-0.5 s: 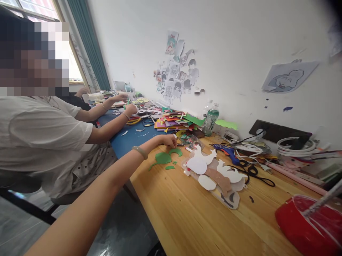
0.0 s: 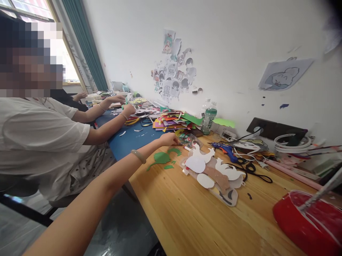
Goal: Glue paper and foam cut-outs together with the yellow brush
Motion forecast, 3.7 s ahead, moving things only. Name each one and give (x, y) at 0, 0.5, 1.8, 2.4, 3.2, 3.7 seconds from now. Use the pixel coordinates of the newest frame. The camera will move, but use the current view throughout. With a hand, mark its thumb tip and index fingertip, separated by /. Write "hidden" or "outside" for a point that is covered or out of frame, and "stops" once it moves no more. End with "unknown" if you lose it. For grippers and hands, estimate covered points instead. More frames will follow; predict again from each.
left hand: (179, 144)/(177, 143) (212, 178)/(202, 177) outside outside (269, 245)/(262, 240) (274, 242)/(270, 238)

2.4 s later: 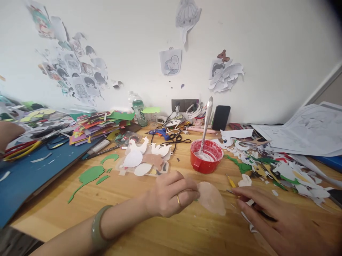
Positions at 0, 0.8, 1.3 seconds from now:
beige face cut-out: (211, 198) (187, 190) (193, 187)
left hand: (191, 195)/(198, 196) (181, 186)/(180, 186) (187, 181)/(187, 180)
right hand: (245, 205)/(236, 194) (225, 210)/(204, 200) (218, 202)/(201, 193)

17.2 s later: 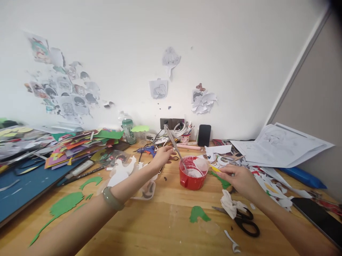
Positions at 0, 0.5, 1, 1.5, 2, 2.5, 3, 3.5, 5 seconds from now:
beige face cut-out: (201, 164) (197, 169) (197, 170) (202, 159) (206, 159) (204, 154) (197, 156) (196, 159) (196, 167)
yellow brush: (217, 171) (214, 177) (214, 177) (223, 179) (228, 181) (215, 174) (205, 176) (206, 180) (214, 186)
crumpled white tissue: (230, 204) (230, 204) (230, 204) (228, 199) (232, 202) (193, 198) (185, 178) (190, 179) (193, 186)
left hand: (175, 149)/(177, 150) (171, 157)/(169, 153) (175, 181)/(184, 176) (236, 228)/(236, 219) (232, 217)/(233, 212) (189, 193)/(195, 187) (176, 170)/(178, 170) (181, 171)/(184, 171) (185, 177)/(187, 175)
right hand: (218, 172)/(215, 173) (213, 176)/(212, 178) (214, 179)/(213, 178) (217, 172)/(214, 173) (220, 172)/(219, 175) (216, 178)/(216, 175) (207, 186)/(209, 180) (208, 187)/(213, 182) (216, 190)/(221, 187)

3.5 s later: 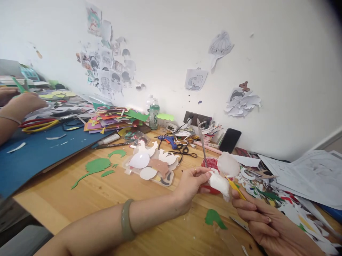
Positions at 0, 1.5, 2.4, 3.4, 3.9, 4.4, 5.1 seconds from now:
beige face cut-out: (228, 165) (227, 173) (224, 171) (224, 170) (222, 172) (223, 170) (224, 173)
yellow brush: (237, 191) (249, 201) (248, 199) (247, 200) (250, 203) (264, 204) (264, 206)
crumpled white tissue: (219, 183) (222, 191) (220, 190) (220, 188) (217, 187) (217, 186) (216, 190)
left hand: (215, 173)/(214, 174) (218, 180)/(217, 179) (219, 178)/(216, 176) (216, 174)/(215, 170) (214, 172)/(213, 168) stops
right hand: (240, 199)/(246, 196) (252, 206)/(258, 205) (247, 196)/(249, 203) (245, 196)/(243, 207) (245, 197)/(244, 208) (261, 195)/(256, 210) (261, 196)/(253, 212)

